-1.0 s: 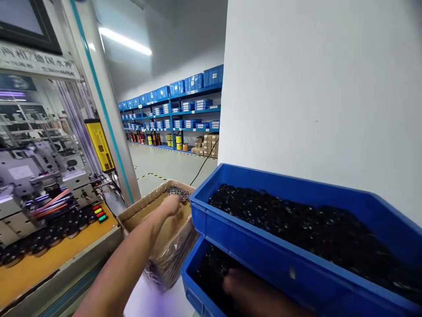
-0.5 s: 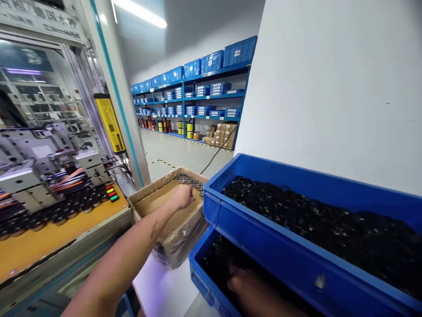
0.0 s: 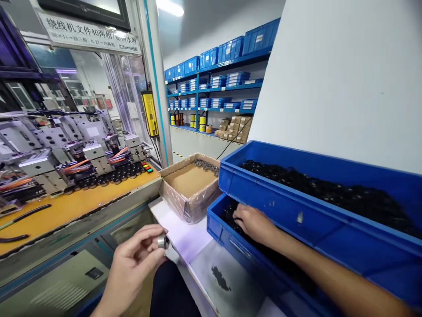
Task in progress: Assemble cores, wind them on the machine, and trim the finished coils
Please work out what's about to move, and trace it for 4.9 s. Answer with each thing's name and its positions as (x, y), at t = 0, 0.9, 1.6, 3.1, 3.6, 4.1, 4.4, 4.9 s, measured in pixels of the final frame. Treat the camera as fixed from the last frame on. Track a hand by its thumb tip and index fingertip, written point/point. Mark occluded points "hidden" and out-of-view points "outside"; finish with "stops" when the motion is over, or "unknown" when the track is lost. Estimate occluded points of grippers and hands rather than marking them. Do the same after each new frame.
silver metal stator core: (162, 241) (174, 266) (179, 274) hidden hidden (153, 274) (172, 275) (180, 280)
black plastic end cap: hidden (185, 266) (186, 275) hidden hidden hidden hidden hidden
left hand: (161, 247)/(162, 233) (180, 274)/(175, 253) (188, 281)/(180, 258) unknown
right hand: (237, 218)/(235, 224) (189, 271)/(187, 273) (187, 278)/(185, 265) unknown

